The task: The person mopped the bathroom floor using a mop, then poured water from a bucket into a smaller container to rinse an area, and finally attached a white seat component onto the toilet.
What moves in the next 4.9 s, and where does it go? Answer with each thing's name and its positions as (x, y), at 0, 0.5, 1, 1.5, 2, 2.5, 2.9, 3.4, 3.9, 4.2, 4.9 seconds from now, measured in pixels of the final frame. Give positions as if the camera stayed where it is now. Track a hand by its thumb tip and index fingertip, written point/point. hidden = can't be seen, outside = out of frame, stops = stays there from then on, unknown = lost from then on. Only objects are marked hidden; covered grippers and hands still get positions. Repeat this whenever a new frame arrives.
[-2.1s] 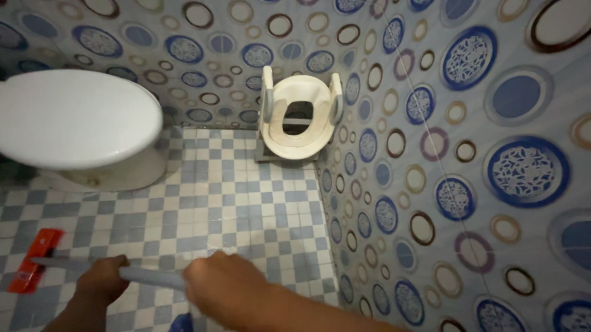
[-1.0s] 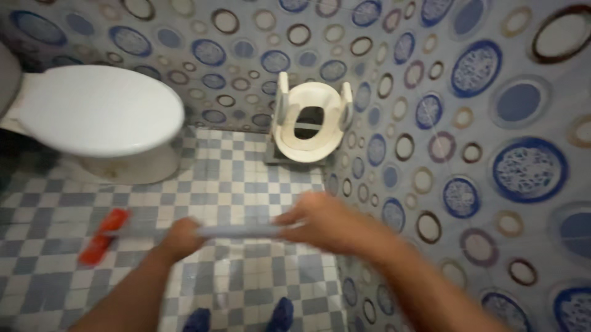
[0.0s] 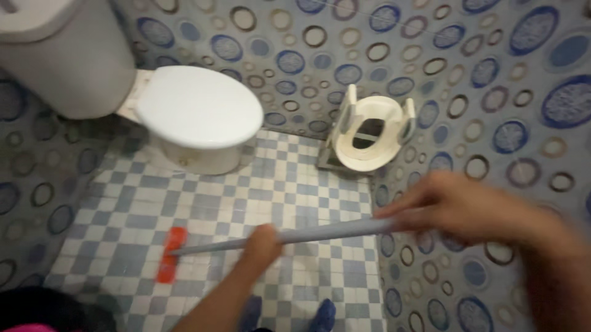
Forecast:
long grey-handled mop with orange head: (236, 244) (150, 275) (307, 266) (236, 298) (349, 292) outside outside outside outside outside outside
left hand: (280, 244)/(272, 242) (197, 273)/(192, 270) (340, 251)/(331, 249) (265, 275)/(259, 279) (381, 263)/(371, 264) outside (339, 325)/(333, 322) outside (324, 331)/(319, 327) outside outside/(262, 322)
right hand: (398, 227)/(389, 222) (290, 280)/(276, 275) (486, 229)/(470, 226) (383, 275)/(370, 269) (550, 235)/(527, 229) outside outside outside outside outside outside

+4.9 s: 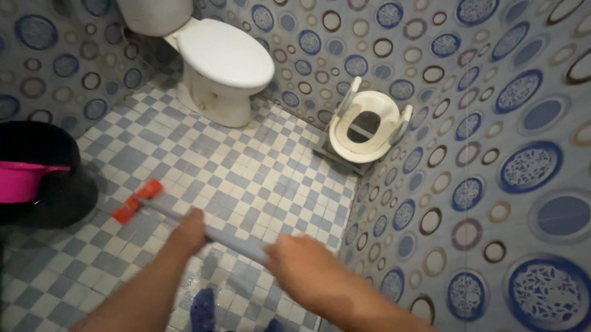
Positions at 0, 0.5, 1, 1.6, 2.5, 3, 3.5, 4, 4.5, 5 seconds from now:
long grey-handled mop with orange head: (174, 217) (227, 234) (154, 200) (177, 197) (126, 251) (231, 275) (161, 292) (185, 286) (195, 282) (112, 297)
left hand: (217, 238)/(206, 217) (267, 245)/(265, 233) (201, 225)/(192, 208) (215, 215)/(215, 209) (183, 256)/(183, 260) (288, 268)/(280, 269) (216, 278)/(217, 276) (240, 277)/(241, 275) (244, 270)/(245, 267) (178, 287)/(180, 291)
right hand: (268, 261)/(273, 266) (347, 256)/(350, 254) (243, 243)/(252, 246) (261, 229)/(274, 232) (241, 288)/(238, 276) (397, 261)/(385, 252) (307, 284)/(297, 272) (331, 283)/(321, 272) (343, 271)/(330, 258) (252, 313)/(245, 297)

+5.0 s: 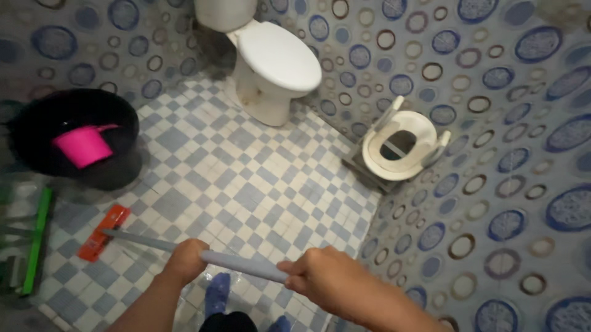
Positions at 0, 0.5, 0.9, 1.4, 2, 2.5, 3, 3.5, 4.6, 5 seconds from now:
long grey-handled mop with orange head: (166, 246) (220, 250) (125, 236) (142, 225) (136, 233) (196, 240) (147, 230) (163, 236) (259, 186) (258, 157)
left hand: (212, 256)/(212, 260) (262, 257)/(259, 256) (172, 254)/(167, 246) (180, 245)/(183, 244) (185, 251)/(180, 254) (235, 256)/(232, 252) (189, 247)/(190, 247) (202, 252)/(203, 247) (275, 221)/(278, 205) (281, 202)/(280, 186)
right hand: (295, 284)/(288, 271) (364, 264)/(352, 255) (227, 278)/(226, 268) (232, 279)/(230, 272) (237, 279)/(238, 276) (314, 266)/(306, 253) (258, 273)/(257, 264) (277, 265)/(274, 255) (334, 253)/(329, 245) (310, 209)/(303, 204)

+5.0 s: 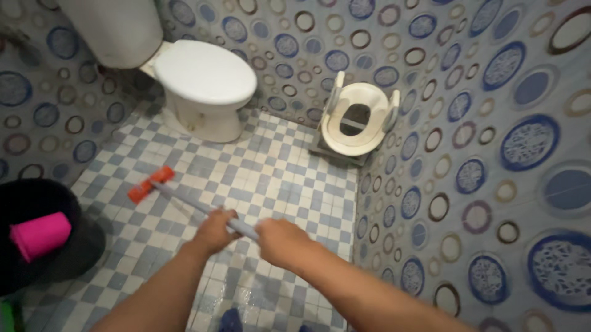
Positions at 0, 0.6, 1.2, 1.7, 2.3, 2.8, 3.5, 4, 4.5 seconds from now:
long grey-handled mop with orange head: (199, 206) (314, 245) (262, 197) (319, 224) (290, 152) (333, 215) (295, 139) (331, 205) (314, 170)
left hand: (245, 236)/(240, 220) (358, 270)/(352, 269) (291, 233)/(288, 227) (351, 262)/(345, 260) (310, 196)/(314, 176) (375, 257)/(372, 251) (316, 181)/(316, 153) (365, 246)/(362, 238) (332, 204)/(332, 198)
right hand: (268, 245)/(261, 242) (431, 285)/(421, 283) (319, 257)/(312, 254) (399, 283)/(400, 293) (310, 186)/(310, 179) (397, 265)/(386, 253) (316, 169)/(315, 173) (413, 259)/(407, 254) (357, 207)/(353, 212)

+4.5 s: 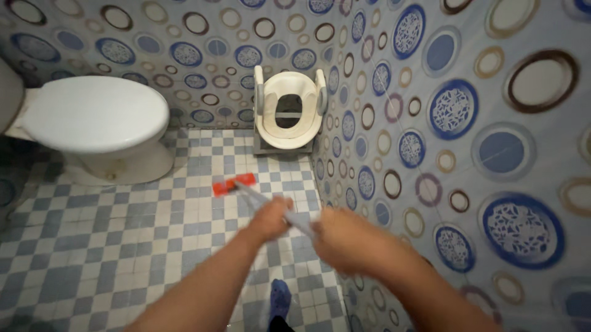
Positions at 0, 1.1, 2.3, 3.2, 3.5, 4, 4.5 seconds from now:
long grey-handled mop with orange head: (261, 200) (341, 256) (349, 243) (322, 237) (297, 206) (319, 252) (314, 238)
left hand: (295, 222)/(292, 216) (378, 283)/(378, 283) (370, 271)/(370, 273) (344, 270)/(343, 268) (313, 238)/(312, 235) (336, 283)/(335, 283) (335, 269)/(332, 266)
right hand: (323, 237)/(320, 242) outside/(435, 314) (450, 315)/(448, 322) (408, 318)/(400, 306) (364, 285)/(353, 277) outside (389, 329)/(380, 318)

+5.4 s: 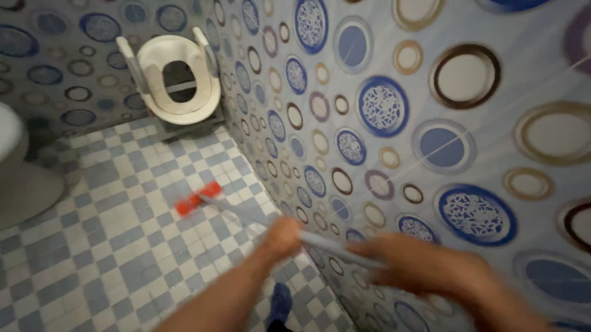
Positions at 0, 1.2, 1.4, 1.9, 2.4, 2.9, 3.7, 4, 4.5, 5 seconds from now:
long grey-handled mop with orange head: (263, 222) (266, 255) (223, 266) (138, 282) (271, 239) outside outside outside outside outside
left hand: (305, 243)/(300, 240) (316, 260)/(312, 254) (270, 264)/(266, 262) (193, 272)/(188, 272) (312, 220)/(302, 218) (204, 297)/(204, 303) outside outside (280, 327)/(274, 328) outside
right hand: (372, 283)/(345, 252) (435, 252)/(439, 254) (363, 250)/(367, 255) (268, 278)/(265, 265) (432, 153)/(419, 169) (281, 279)/(282, 291) (355, 314)/(358, 331) outside (417, 305)/outside outside

